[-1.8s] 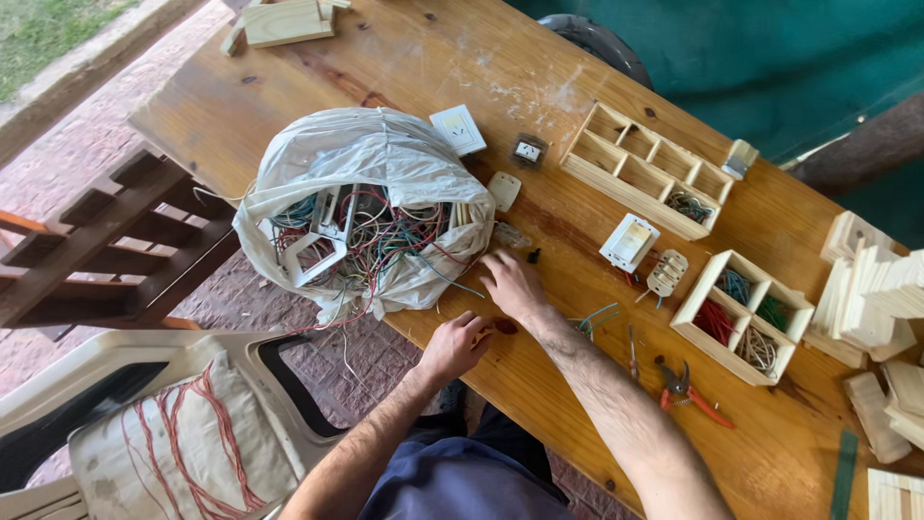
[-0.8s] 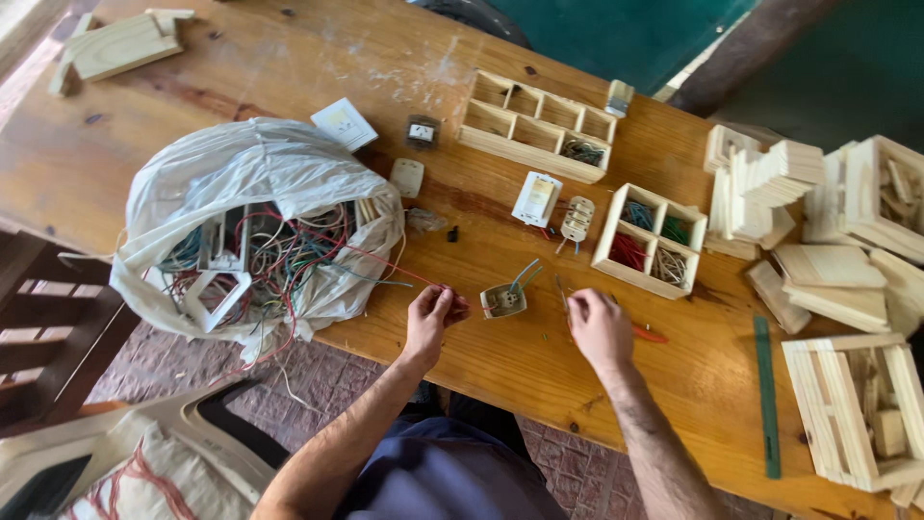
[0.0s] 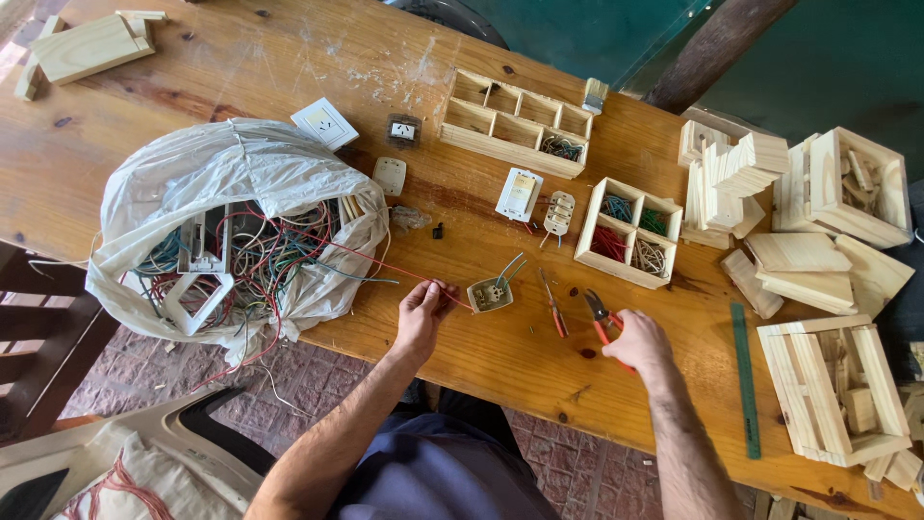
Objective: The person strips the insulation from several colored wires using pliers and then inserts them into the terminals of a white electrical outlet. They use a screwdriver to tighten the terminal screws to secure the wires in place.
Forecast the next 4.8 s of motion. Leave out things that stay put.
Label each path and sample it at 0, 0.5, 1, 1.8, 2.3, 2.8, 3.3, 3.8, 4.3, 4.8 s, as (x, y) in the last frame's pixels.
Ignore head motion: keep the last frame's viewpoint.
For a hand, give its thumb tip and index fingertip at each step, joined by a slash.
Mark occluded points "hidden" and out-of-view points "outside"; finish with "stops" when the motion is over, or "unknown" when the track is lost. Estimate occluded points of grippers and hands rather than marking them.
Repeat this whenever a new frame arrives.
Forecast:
orange-handled cutting pliers: (606, 321) (558, 284) (459, 278) (431, 288) (425, 285) (424, 285) (426, 287) (416, 282) (480, 284) (529, 294)
red wire piece: (440, 289) (422, 288) (416, 292) (411, 294) (412, 292) (410, 294) (408, 292) (416, 295) (447, 288) (484, 288)
left hand: (435, 283)/(445, 283) (428, 287)/(433, 283) (417, 293)/(424, 297) (412, 297)/(421, 298) (412, 295)/(422, 295) (409, 296)/(421, 295) (410, 295)/(420, 296) (413, 293)/(424, 294) (445, 286)/(454, 287) (484, 283)/(491, 292)
right hand: (606, 355)/(621, 321) (559, 295)/(555, 277) (467, 289)/(479, 279) (443, 306)/(450, 296) (440, 303)/(442, 294) (438, 304)/(435, 294) (435, 304)/(443, 295) (427, 304)/(435, 290) (485, 301)/(493, 293) (524, 313)/(529, 304)

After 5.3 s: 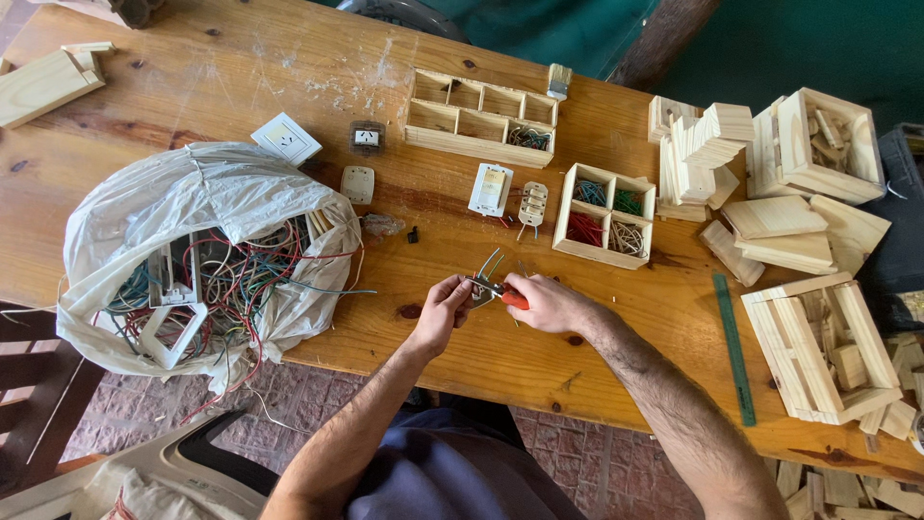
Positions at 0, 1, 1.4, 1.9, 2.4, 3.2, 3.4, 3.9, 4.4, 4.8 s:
orange-handled cutting pliers: (507, 295) (501, 290) (502, 288) (488, 286) (485, 298) (470, 308) (478, 314) (469, 314) (500, 319) (502, 321)
red wire piece: (468, 286) (462, 284) (450, 303) (456, 274) (455, 274) (450, 268) (455, 278) (451, 271) (476, 301) (487, 295)
left hand: (467, 281)/(476, 290) (460, 275)/(472, 283) (448, 260)/(455, 263) (460, 268)/(457, 266) (454, 272)/(460, 275) (443, 263)/(448, 263) (455, 274)/(460, 280) (446, 272)/(451, 268) (476, 303)/(465, 313) (485, 295)/(483, 308)
right hand: (509, 311)/(513, 304) (504, 307)/(508, 297) (506, 306)/(511, 299) (493, 309)/(492, 302) (486, 314)/(486, 295) (465, 321)/(468, 318) (475, 322)/(476, 301) (466, 325)/(467, 312) (501, 317)/(497, 302) (495, 321)/(490, 311)

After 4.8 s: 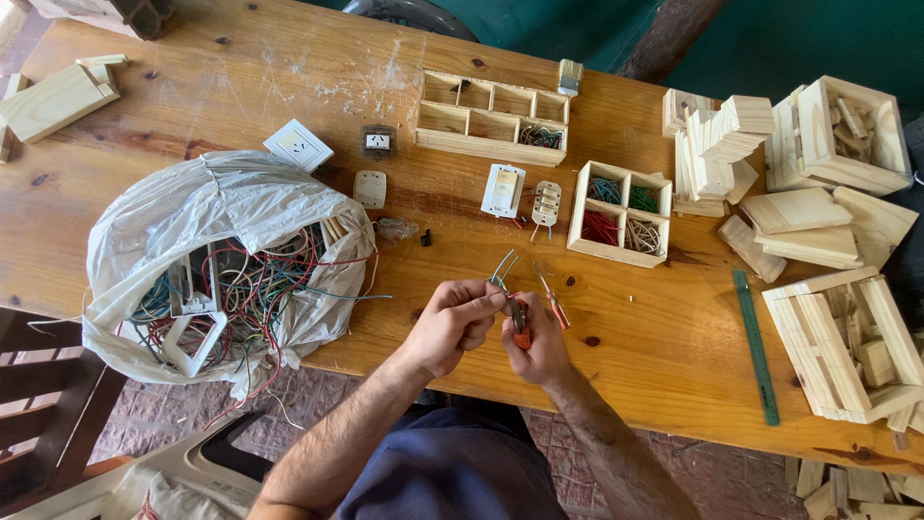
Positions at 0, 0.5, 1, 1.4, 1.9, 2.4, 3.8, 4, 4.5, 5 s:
orange-handled cutting pliers: (520, 324) (526, 328) (587, 310) (602, 304) (606, 295) (559, 312) (549, 321) (549, 321) (563, 312) (604, 307)
red wire piece: (505, 299) (516, 301) (523, 295) (501, 297) (502, 288) (512, 281) (516, 285) (518, 285) (517, 285) (487, 293)
left hand: (504, 300)/(501, 313) (514, 301)/(516, 313) (505, 299)/(526, 295) (499, 294)/(508, 293) (501, 283)/(507, 293) (515, 283)/(517, 285) (521, 290)/(524, 288) (521, 288)/(524, 288) (521, 286)/(525, 287) (483, 270)/(491, 265)
right hand: (512, 324)/(507, 314) (508, 330)/(517, 329) (564, 317)/(572, 306) (594, 326)/(618, 299) (589, 306)/(615, 292) (556, 325)/(556, 302) (537, 324)/(544, 338) (536, 326)/(544, 342) (553, 317)/(551, 334) (584, 309)/(618, 295)

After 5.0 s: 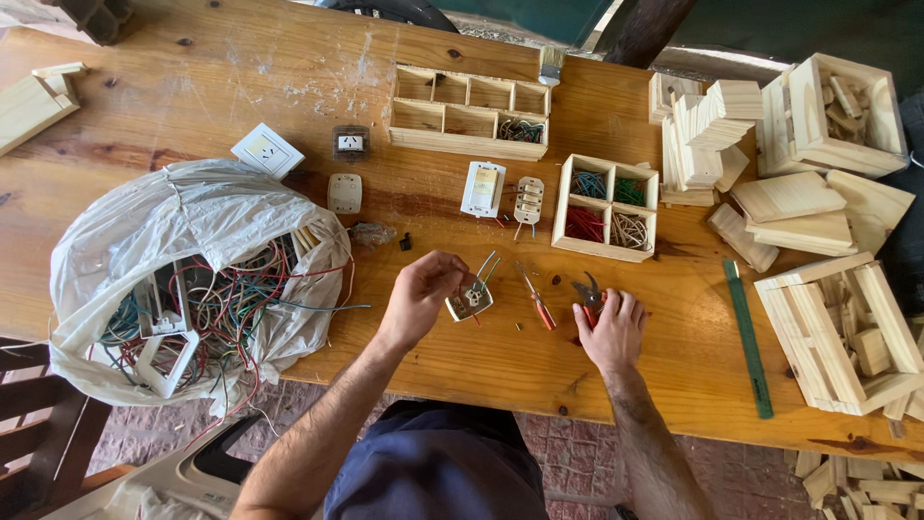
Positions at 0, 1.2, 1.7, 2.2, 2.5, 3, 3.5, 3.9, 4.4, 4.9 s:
red wire piece: (468, 299) (494, 303) (514, 303) (516, 295) (520, 309) (514, 323) (512, 320) (513, 318) (519, 308) (510, 279)
left hand: (462, 276)/(471, 270) (490, 294)/(488, 289) (481, 300)/(463, 271) (481, 312)/(471, 274) (487, 319)/(478, 275) (487, 322)/(478, 275) (486, 321)/(478, 274) (486, 322)/(478, 275) (482, 320)/(472, 271) (484, 308)/(458, 262)
right hand: (573, 306)/(608, 290) (494, 318)/(500, 310) (508, 310)/(517, 303) (521, 302)/(524, 293) (515, 305)/(513, 303) (506, 317)/(502, 316) (507, 313)/(503, 313) (508, 311)/(503, 310) (506, 304)/(503, 302) (558, 284)/(571, 260)

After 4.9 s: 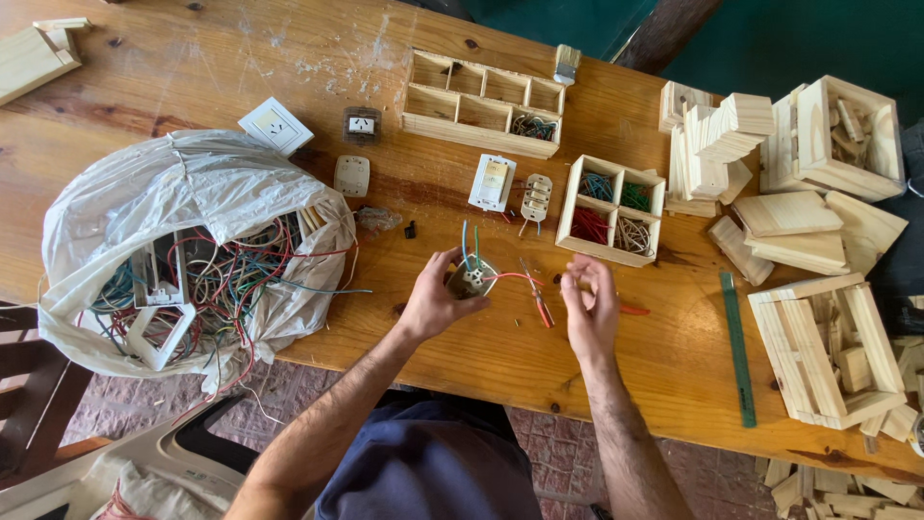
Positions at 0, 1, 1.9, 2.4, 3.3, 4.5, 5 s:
red wire piece: (514, 274) (483, 221) (486, 225) (489, 225) (487, 224) (493, 224) (498, 225)
white outlet with blue and green wires: (472, 279) (451, 265) (453, 265) (453, 260) (444, 258) (453, 252) (457, 249)
small orange-handled screwdriver: (539, 299) (507, 296) (496, 289) (498, 290) (488, 281) (500, 280) (507, 283)
left hand: (486, 301)/(463, 253) (468, 277)/(450, 250) (469, 279)/(453, 248) (467, 275)/(452, 245) (455, 271)/(445, 239) (463, 264)/(453, 232) (467, 262)/(457, 228)
right hand: (564, 282)/(577, 259) (509, 308)/(515, 303) (501, 304)/(509, 294) (496, 304)/(506, 296) (493, 284)/(493, 310) (499, 292)/(509, 280) (502, 298)/(508, 286)

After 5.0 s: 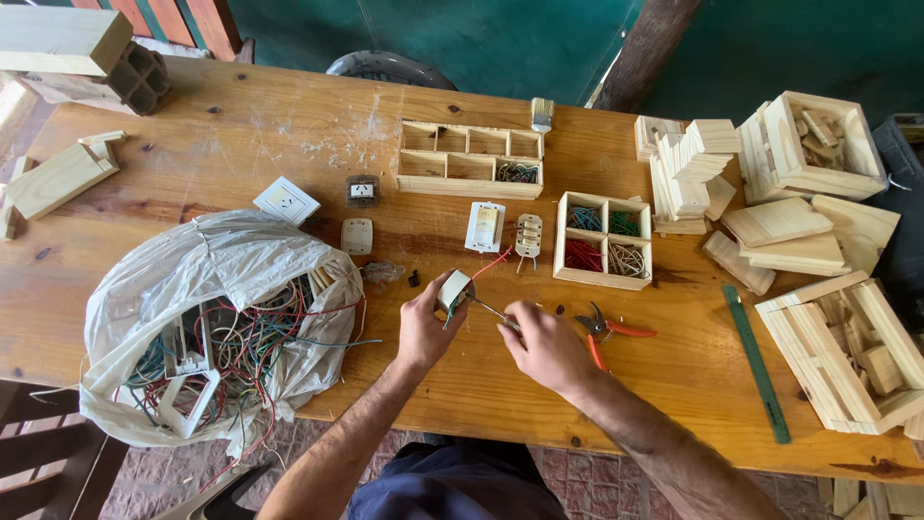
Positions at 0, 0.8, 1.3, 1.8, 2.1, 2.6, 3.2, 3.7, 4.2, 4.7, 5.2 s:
red wire piece: (491, 264) (491, 257) (492, 264) (492, 262) (490, 263) (491, 265) (488, 266) (506, 303) (494, 314) (488, 299) (497, 309)
white outlet with blue and green wires: (455, 292) (455, 284) (454, 288) (455, 288) (453, 288) (453, 289) (457, 304) (457, 310) stops
small orange-handled screwdriver: (504, 318) (504, 314) (497, 315) (500, 311) (495, 311) (494, 311) (530, 314) (528, 320) hidden hidden hidden
left hand: (466, 303)/(453, 272) (467, 299)/(453, 266) (465, 298)/(454, 266) (463, 301)/(453, 271) (463, 300)/(451, 270) (463, 301)/(451, 270) (464, 310)/(451, 272) (465, 318)/(460, 285) (480, 323)/(474, 293) (480, 329)/(477, 298) (469, 329)/(465, 293)
right hand: (503, 333)/(508, 321) (499, 327)/(502, 315) (502, 305)/(500, 324) (492, 316)/(493, 316) (494, 308)/(494, 315) (490, 317)/(487, 319) (526, 323)/(530, 324) (515, 328)/(522, 300) (491, 317)/(483, 315) (502, 285)/(488, 294) (493, 322)/(496, 309)

